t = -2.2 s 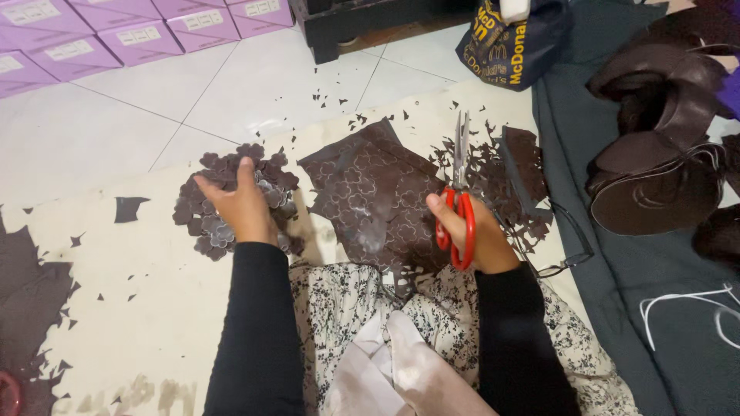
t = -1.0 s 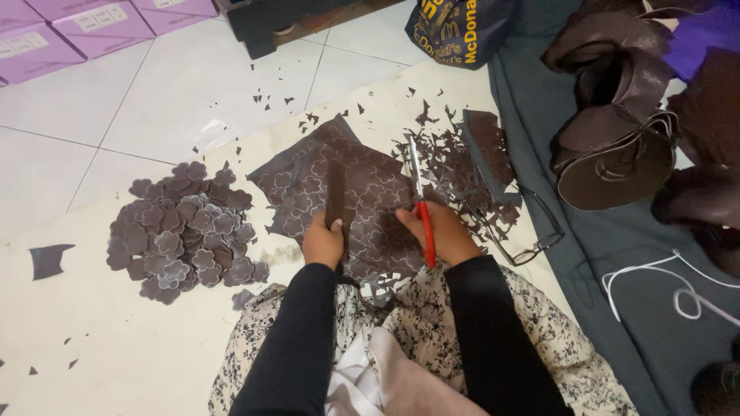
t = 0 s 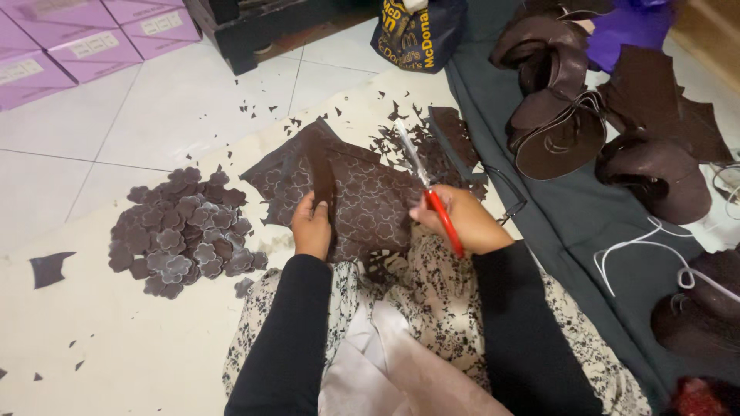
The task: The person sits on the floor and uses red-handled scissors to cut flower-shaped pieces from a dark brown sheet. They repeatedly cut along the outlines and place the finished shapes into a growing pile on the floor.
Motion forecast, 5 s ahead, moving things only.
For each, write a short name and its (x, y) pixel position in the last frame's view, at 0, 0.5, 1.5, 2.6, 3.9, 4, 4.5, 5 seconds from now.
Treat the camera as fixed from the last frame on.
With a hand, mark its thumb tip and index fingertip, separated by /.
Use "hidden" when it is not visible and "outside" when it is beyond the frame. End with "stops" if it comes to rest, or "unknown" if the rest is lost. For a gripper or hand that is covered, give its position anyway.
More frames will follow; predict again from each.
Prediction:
red-handled scissors: (429, 191) (472, 213) (621, 184) (555, 270) (398, 172) (409, 169) (442, 159) (402, 221)
brown strip with flower outlines: (320, 172) (299, 164) (299, 175) (314, 191) (358, 182) (356, 162) (362, 173) (341, 165)
left hand: (326, 188)/(326, 172) (316, 180)/(314, 161) (318, 195)/(314, 175) (326, 203)/(327, 190) (327, 165)/(349, 168) (325, 166)/(308, 127) (367, 193)/(367, 182) (366, 185)/(351, 171)
right hand: (411, 213)/(424, 216) (487, 230)/(490, 216) (612, 180)/(633, 183) (529, 269)/(530, 268) (371, 201)/(388, 192) (382, 195)/(397, 187) (406, 185)/(426, 185) (392, 253)/(390, 244)

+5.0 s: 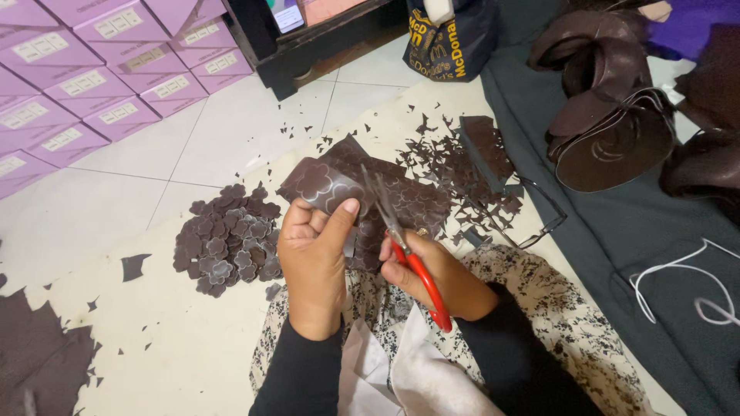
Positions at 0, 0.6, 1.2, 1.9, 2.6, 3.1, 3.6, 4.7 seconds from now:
brown strip with flower outlines: (325, 187) (327, 191) (330, 190) (325, 185) (328, 186) (339, 197) (331, 194) (325, 171)
left hand: (349, 205)/(336, 192) (358, 207)/(347, 195) (355, 205)/(344, 192) (350, 204)/(333, 190) (354, 212)/(340, 202) (362, 205)/(354, 197) (358, 206)/(346, 190) (348, 207)/(344, 177)
right hand: (384, 270)/(387, 260) (377, 263)/(387, 260) (380, 254)/(387, 263) (383, 258)/(394, 270) (379, 264)/(388, 265) (379, 246)/(372, 248) (380, 250)/(384, 262) (379, 244)/(388, 255)

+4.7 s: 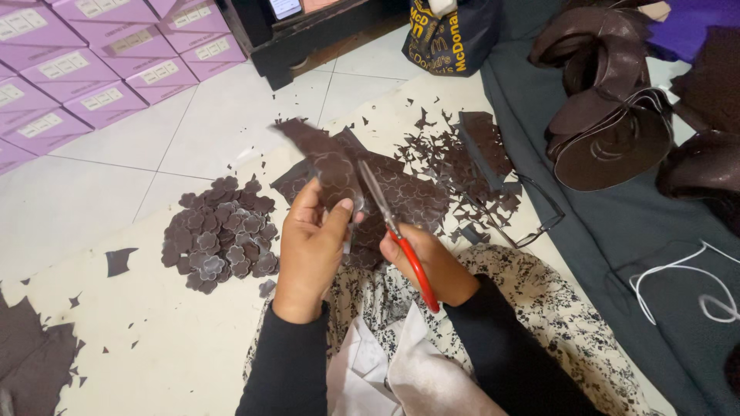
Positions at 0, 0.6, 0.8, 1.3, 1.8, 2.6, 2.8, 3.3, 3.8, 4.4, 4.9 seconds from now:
red-handled scissors: (393, 230) (391, 242) stops
brown strip with flower outlines: (326, 165) (348, 172) (349, 172) (349, 173) (343, 176) (342, 175) (342, 177) (350, 185) (353, 186) (356, 187) (359, 181)
left hand: (349, 203)/(345, 172) (353, 206)/(340, 171) (352, 206)/(341, 173) (350, 204)/(339, 180) (351, 206)/(336, 180) (348, 206)/(333, 180) (346, 208)/(331, 181) (347, 214)/(333, 195) (347, 213)/(333, 197) (352, 218)/(344, 212) (355, 217)/(348, 214)
right hand: (380, 242)/(388, 253) (377, 259)/(383, 264) (376, 260)/(382, 265) (377, 257)/(379, 263) (376, 260)/(377, 267) (378, 257)/(392, 272) (376, 258)/(392, 272) (378, 267)/(392, 269) (377, 269)/(394, 270) (375, 275)/(391, 274) (378, 262)/(383, 268)

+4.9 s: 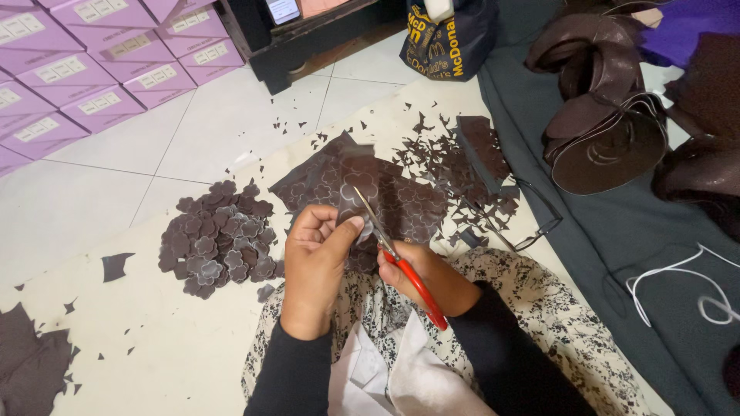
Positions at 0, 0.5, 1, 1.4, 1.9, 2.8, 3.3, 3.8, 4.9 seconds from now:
brown strip with flower outlines: (358, 185) (358, 183) (349, 183) (350, 182) (344, 180) (346, 182) (344, 177) (351, 178) (365, 190)
left hand: (355, 221)/(348, 218) (357, 217)/(350, 214) (356, 215)/(348, 213) (354, 213)/(343, 207) (350, 214)/(342, 209) (349, 214)/(340, 208) (347, 210)/(338, 205) (352, 213)/(342, 206) (359, 212)/(365, 207)

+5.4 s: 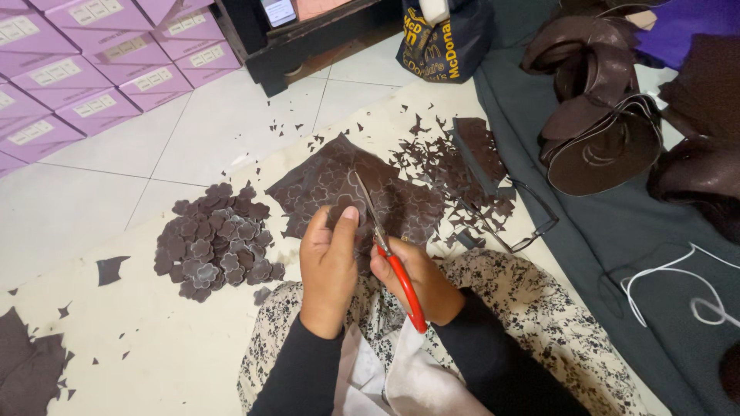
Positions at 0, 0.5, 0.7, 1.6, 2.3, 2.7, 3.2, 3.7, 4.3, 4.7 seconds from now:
red-handled scissors: (385, 246) (385, 247) (386, 249) (383, 251) (381, 255) (379, 253) (378, 256) (376, 256) (378, 258) (370, 223)
brown strip with flower outlines: (364, 191) (363, 195) (362, 197) (362, 204) (365, 216) (365, 215) (373, 210) (372, 219) (371, 217) (363, 189)
left hand: (349, 213)/(359, 207) (346, 214)/(356, 210) (343, 215)/(353, 216) (338, 216)/(350, 205) (339, 216)/(350, 213) (339, 219)/(349, 214) (336, 217)/(350, 205) (345, 220)/(353, 226) (332, 219)/(345, 215) (328, 184)/(341, 188)
right hand: (371, 259)/(376, 266) (373, 258)/(381, 270) (374, 261)/(385, 271) (369, 263)/(381, 275) (370, 272)/(379, 277) (369, 272)/(377, 279) (369, 270)/(373, 283) (368, 275)/(371, 281) (368, 277)/(376, 285) (365, 240)/(372, 260)

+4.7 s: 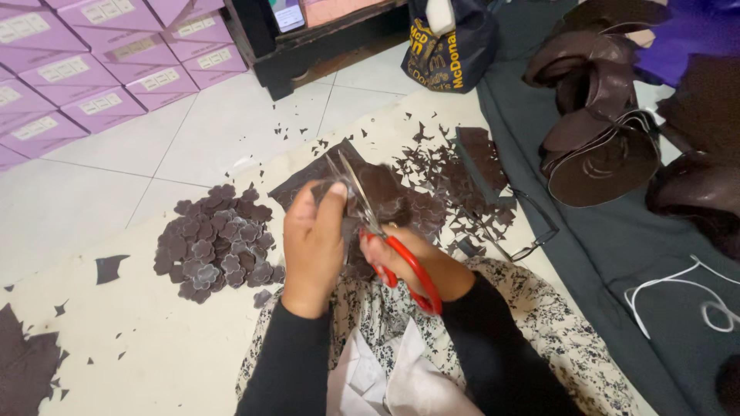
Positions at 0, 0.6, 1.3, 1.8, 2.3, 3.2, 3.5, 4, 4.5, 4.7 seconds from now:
red-handled scissors: (376, 228) (378, 231) (377, 233) (376, 235) (376, 234) (374, 242) (373, 238) (373, 239) (370, 242) (376, 237)
brown strip with flower outlines: (370, 194) (370, 191) (370, 192) (369, 188) (366, 189) (362, 200) (362, 199) (360, 196) (361, 190) (355, 195)
left hand: (336, 188)/(348, 192) (342, 189)/(358, 188) (340, 194)/(355, 195) (339, 198)/(354, 199) (341, 198)/(357, 206) (330, 201)/(344, 193) (331, 199)/(346, 190) (332, 200)/(347, 193) stops
right hand: (371, 244)/(377, 264) (371, 251)/(371, 262) (366, 247)/(369, 260) (362, 244)/(363, 260) (366, 243)/(363, 262) (364, 264)/(366, 266) (365, 250)/(358, 262) (364, 252)/(356, 263) (360, 252)/(358, 270) (367, 256)/(375, 268)

